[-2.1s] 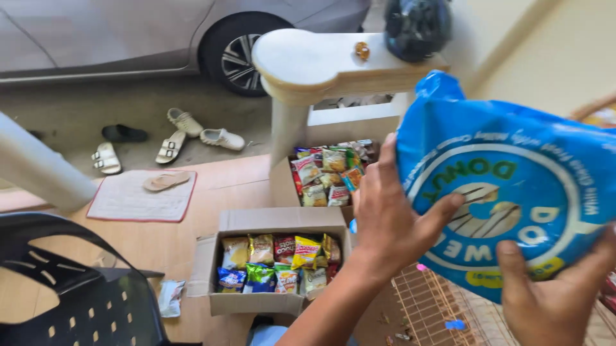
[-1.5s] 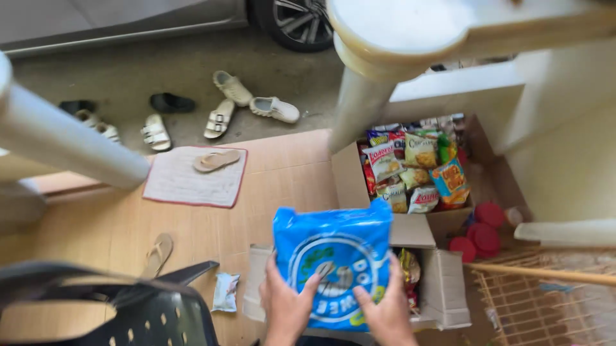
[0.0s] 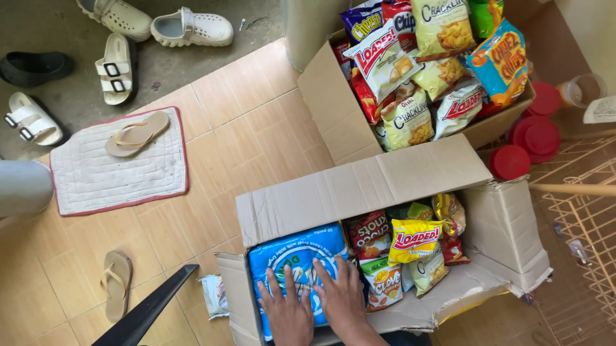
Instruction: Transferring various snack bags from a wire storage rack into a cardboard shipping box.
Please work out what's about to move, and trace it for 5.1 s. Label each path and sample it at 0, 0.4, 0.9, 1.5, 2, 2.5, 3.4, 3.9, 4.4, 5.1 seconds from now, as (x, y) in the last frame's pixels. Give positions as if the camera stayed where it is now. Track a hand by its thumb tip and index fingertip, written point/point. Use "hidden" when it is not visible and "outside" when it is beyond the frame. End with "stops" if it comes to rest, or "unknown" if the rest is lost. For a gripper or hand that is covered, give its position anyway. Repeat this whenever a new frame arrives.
right hand: (316, 289)/(315, 258) (320, 307)/(325, 269) unknown

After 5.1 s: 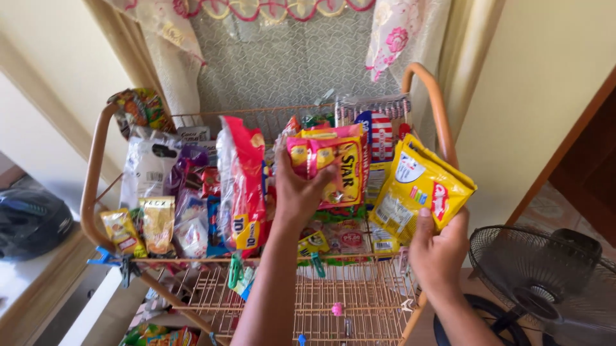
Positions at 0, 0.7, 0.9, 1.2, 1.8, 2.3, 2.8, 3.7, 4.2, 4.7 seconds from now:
pink and yellow Star packets: (327, 168) (49, 317) outside outside outside outside outside outside outside hidden
yellow Champion packets: (420, 190) (170, 255) outside outside outside outside outside outside outside hidden
left hand: (332, 166)/(303, 143) (47, 327)/outside outside outside outside outside outside outside outside outside
right hand: (423, 210)/(442, 196) (148, 311)/(165, 273) outside outside outside outside outside outside outside outside

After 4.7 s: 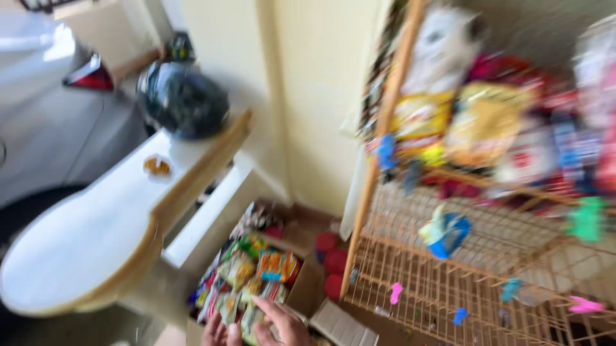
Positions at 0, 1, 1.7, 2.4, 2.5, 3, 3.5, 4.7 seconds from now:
yellow Magic Sarap sachet: hidden hidden outside outside outside outside outside (420, 239)
left hand: (228, 338)/(216, 322) outside outside outside outside outside outside (430, 267)/(395, 247)
right hand: (256, 325)/(257, 297) outside outside outside outside outside outside outside/(550, 212)

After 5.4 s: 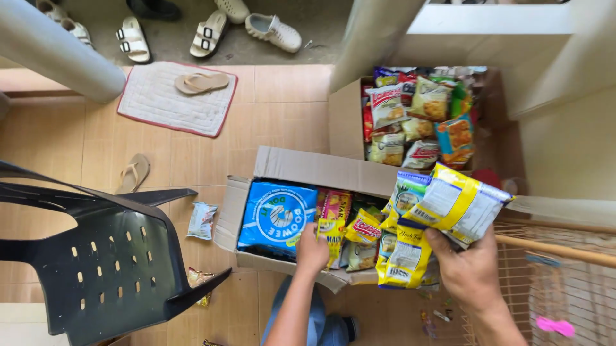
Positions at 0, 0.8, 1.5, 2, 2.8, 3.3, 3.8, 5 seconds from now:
bundle of yellow, white and blue sachets: (438, 219) (386, 239) (333, 229) (332, 220) (322, 217) hidden hidden hidden
left hand: (323, 234)/(319, 225) (320, 251)/(315, 235) (304, 230)/(304, 220) (319, 230)/(328, 204) (305, 209)/(293, 196) unknown
right hand: (430, 231)/(449, 206) (377, 233)/(388, 223) (332, 216)/(342, 207) (325, 216)/(340, 193) (323, 210)/(340, 193) unknown

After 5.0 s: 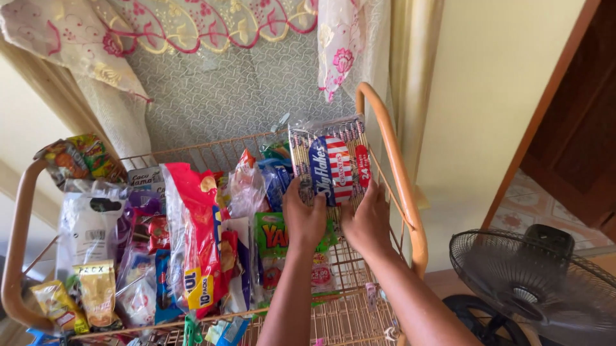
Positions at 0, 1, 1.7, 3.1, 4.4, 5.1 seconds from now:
SkyFlakes cracker pack: (330, 165) (326, 180) (319, 194) (42, 338) outside outside
left hand: (316, 198)/(291, 181) (299, 199)/(295, 196) (291, 194)/(285, 186) outside outside outside
right hand: (344, 203)/(372, 179) (347, 199)/(369, 194) (344, 207)/(370, 188) (117, 293)/(122, 279) outside outside

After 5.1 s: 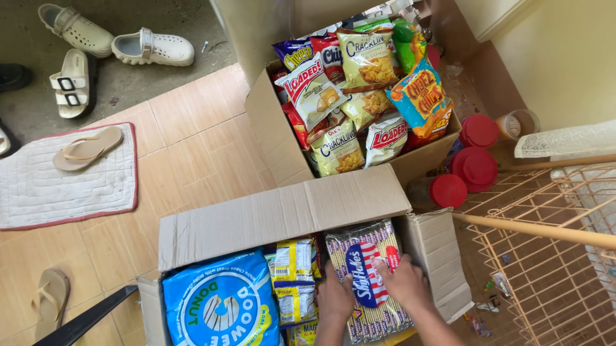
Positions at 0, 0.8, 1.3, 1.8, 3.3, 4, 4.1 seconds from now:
SkyFlakes cracker pack: (368, 279) (378, 258) (384, 268) (384, 268) hidden hidden hidden
left hand: (350, 278)/(330, 257) (378, 287)/(369, 250) (376, 298)/(371, 258) (426, 286)/(416, 251) unknown
right hand: (377, 262)/(400, 263) (385, 272)/(390, 247) unknown

